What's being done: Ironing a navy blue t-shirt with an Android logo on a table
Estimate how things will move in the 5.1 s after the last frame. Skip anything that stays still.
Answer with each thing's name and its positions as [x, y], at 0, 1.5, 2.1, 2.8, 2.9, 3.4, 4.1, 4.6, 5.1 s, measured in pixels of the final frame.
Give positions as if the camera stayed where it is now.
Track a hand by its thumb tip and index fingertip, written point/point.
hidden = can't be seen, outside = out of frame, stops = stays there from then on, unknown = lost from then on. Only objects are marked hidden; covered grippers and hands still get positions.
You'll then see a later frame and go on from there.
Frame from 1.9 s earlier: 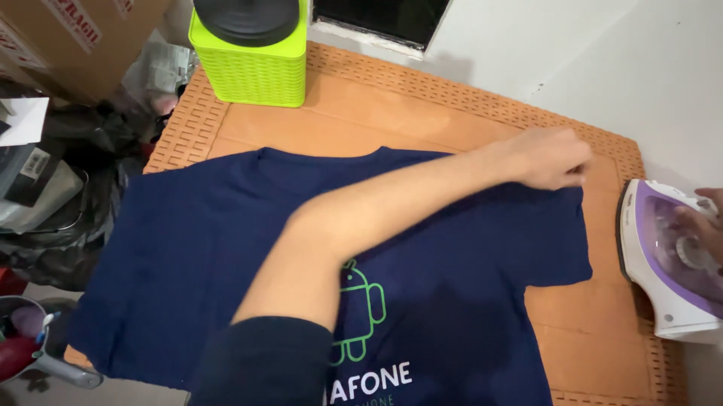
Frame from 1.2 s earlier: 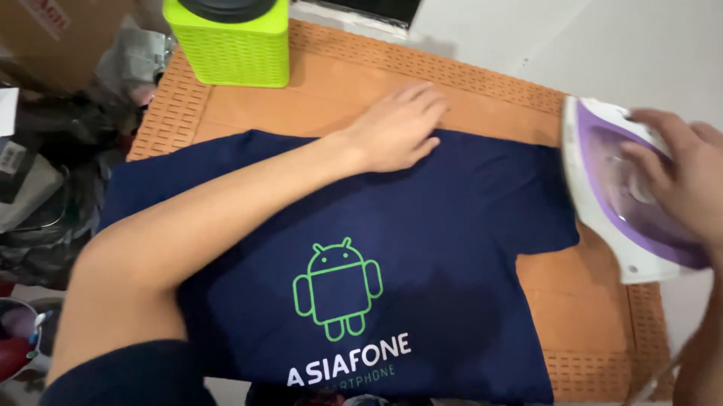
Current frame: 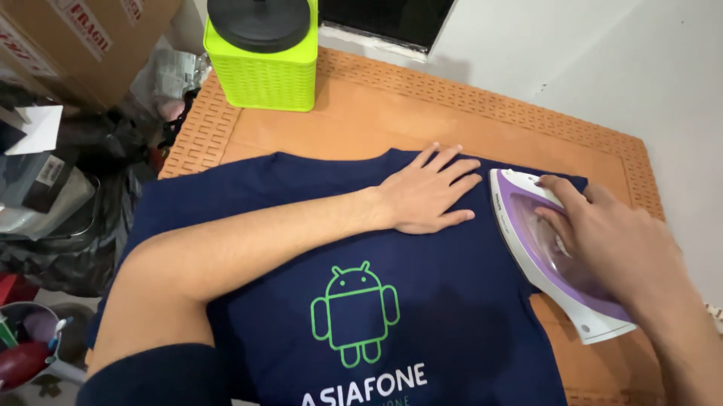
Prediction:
purple and white iron: [558, 250] [551, 234] [543, 210] [540, 222] [543, 227] [553, 256] [552, 218] [564, 254] [565, 238]
left hand: [472, 216]/[479, 177] [472, 216]/[480, 176] [472, 216]/[483, 179] [472, 218]/[477, 172] [472, 218]/[477, 172] [471, 218]/[478, 177] [471, 218]/[488, 189] stops
right hand: [544, 212]/[550, 184] [536, 196]/[551, 173] [528, 168]/[543, 147] [530, 184]/[541, 161] [532, 189]/[540, 165] [542, 223]/[550, 187] [538, 175]/[553, 153] [553, 217]/[560, 185] [553, 194]/[565, 171]

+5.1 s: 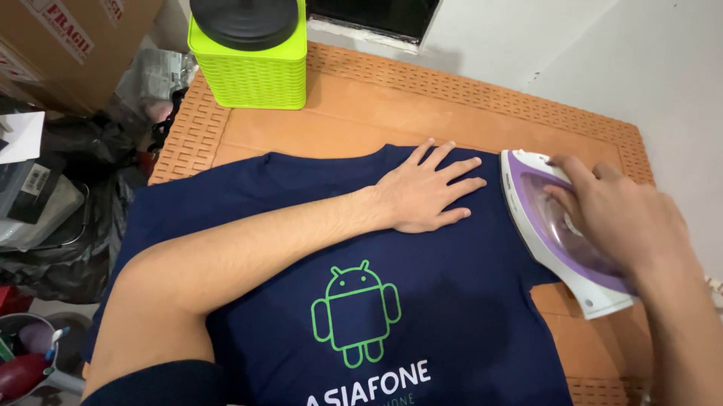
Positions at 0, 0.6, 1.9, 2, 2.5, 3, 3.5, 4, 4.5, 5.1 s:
purple and white iron: [565, 230] [565, 227] [570, 233] [573, 241] [576, 243] [582, 220] [586, 249] [590, 224] [593, 249] [597, 231]
right hand: [552, 186]/[562, 162] [553, 183]/[563, 160] [558, 191]/[569, 168] [560, 199]/[570, 174] [562, 202]/[576, 178] [569, 176]/[586, 159] [574, 206]/[587, 182] [578, 178]/[593, 161] [580, 205]/[593, 186] [586, 188]/[601, 164]

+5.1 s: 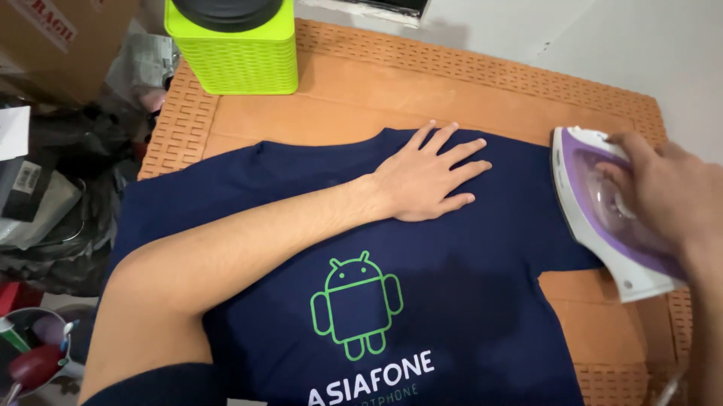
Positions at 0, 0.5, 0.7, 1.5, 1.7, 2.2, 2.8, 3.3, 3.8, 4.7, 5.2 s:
purple and white iron: [612, 212] [623, 215] [636, 243] [620, 258] [619, 240] [629, 225] [623, 265] [620, 215] [624, 225] [630, 228] [602, 214]
left hand: [472, 199]/[489, 164] [474, 198]/[489, 161] [474, 199]/[490, 162] [517, 206]/[518, 159] [522, 224]/[532, 177] [520, 224]/[531, 177] [520, 210]/[531, 172] [517, 211]/[530, 170] [518, 211]/[530, 169] [518, 211]/[529, 170] [518, 196]/[522, 153]
right hand: [601, 167]/[618, 141] [616, 170]/[631, 151] [628, 199]/[640, 171] [614, 220]/[625, 184] [610, 199]/[621, 169] [617, 182]/[629, 155] [614, 222]/[615, 185] [610, 173]/[623, 146] [612, 178]/[626, 152] [618, 181]/[628, 154] [592, 165]/[608, 147]

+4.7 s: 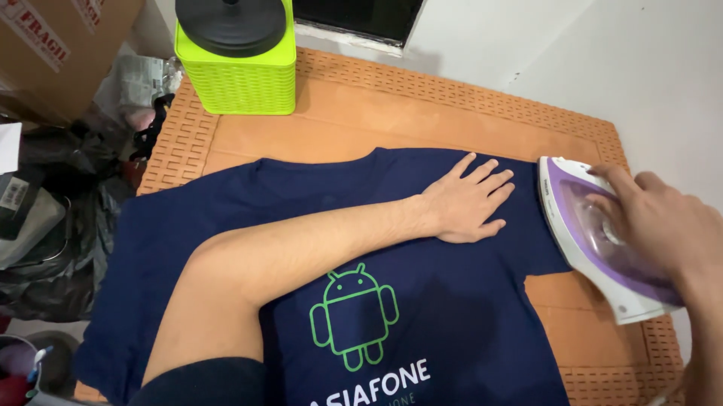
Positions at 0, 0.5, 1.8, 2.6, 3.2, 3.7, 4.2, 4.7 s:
purple and white iron: [603, 237] [579, 224] [573, 251] [565, 244] [587, 301] [639, 296] [671, 285] outside
left hand: [503, 224]/[511, 186] [502, 209]/[504, 171] [487, 186]/[499, 155] [485, 184]/[498, 155] [482, 186]/[496, 155] [485, 187]/[498, 156] [492, 187]/[505, 155] [376, 238]/[383, 186]
right hand: [590, 195]/[597, 171] [568, 180]/[580, 165] [561, 216]/[563, 183] [554, 208]/[556, 178] [574, 268]/[573, 225] [625, 266]/[624, 227] [669, 247]/[678, 224] [542, 212]/[558, 159]

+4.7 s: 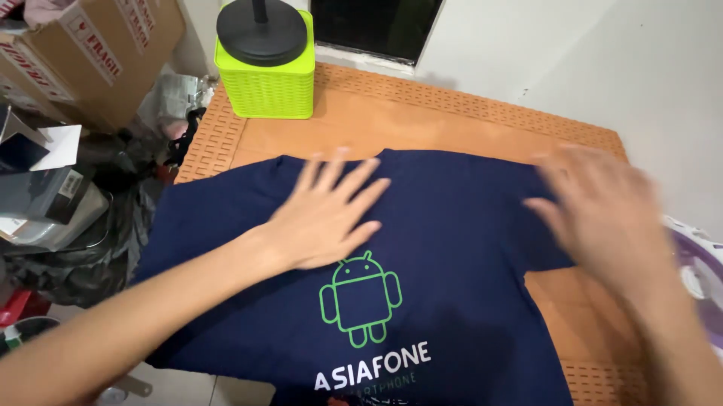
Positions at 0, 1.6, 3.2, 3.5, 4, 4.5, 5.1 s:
purple and white iron: [700, 282] [722, 317] [684, 322] [611, 306] [588, 272] [588, 271] [578, 247]
navy t-shirt with Android logo: [358, 275] [419, 249] [415, 265] [427, 252] [427, 251] [422, 259] [423, 263]
left hand: [377, 227]/[385, 181] [515, 256]/[535, 220] [594, 198]/[623, 179] [412, 202]/[418, 159] [359, 384]/[402, 301] [307, 254]/[329, 171] [471, 210]/[485, 169]
right hand: [530, 206]/[543, 157] outside [722, 295]/[720, 247] [627, 280]/[615, 229] [598, 245]/[600, 206] [600, 245]/[599, 212] [590, 216]/[597, 192]

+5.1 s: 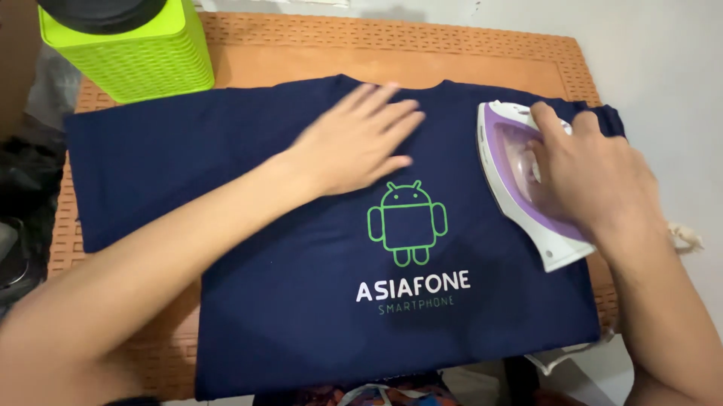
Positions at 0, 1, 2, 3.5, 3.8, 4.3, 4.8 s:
purple and white iron: [531, 183] [517, 117] [509, 143] [495, 126] [495, 141] [494, 129] [493, 129]
left hand: [411, 164]/[420, 114] [440, 114]/[451, 83] [438, 115]/[450, 80] [437, 112]/[445, 74] stops
right hand: [538, 149]/[545, 118] [514, 77]/[527, 56] [506, 112]/[515, 82] [492, 90]/[506, 62] [497, 99]/[497, 63] [490, 98]/[503, 69] [489, 96]/[500, 64]

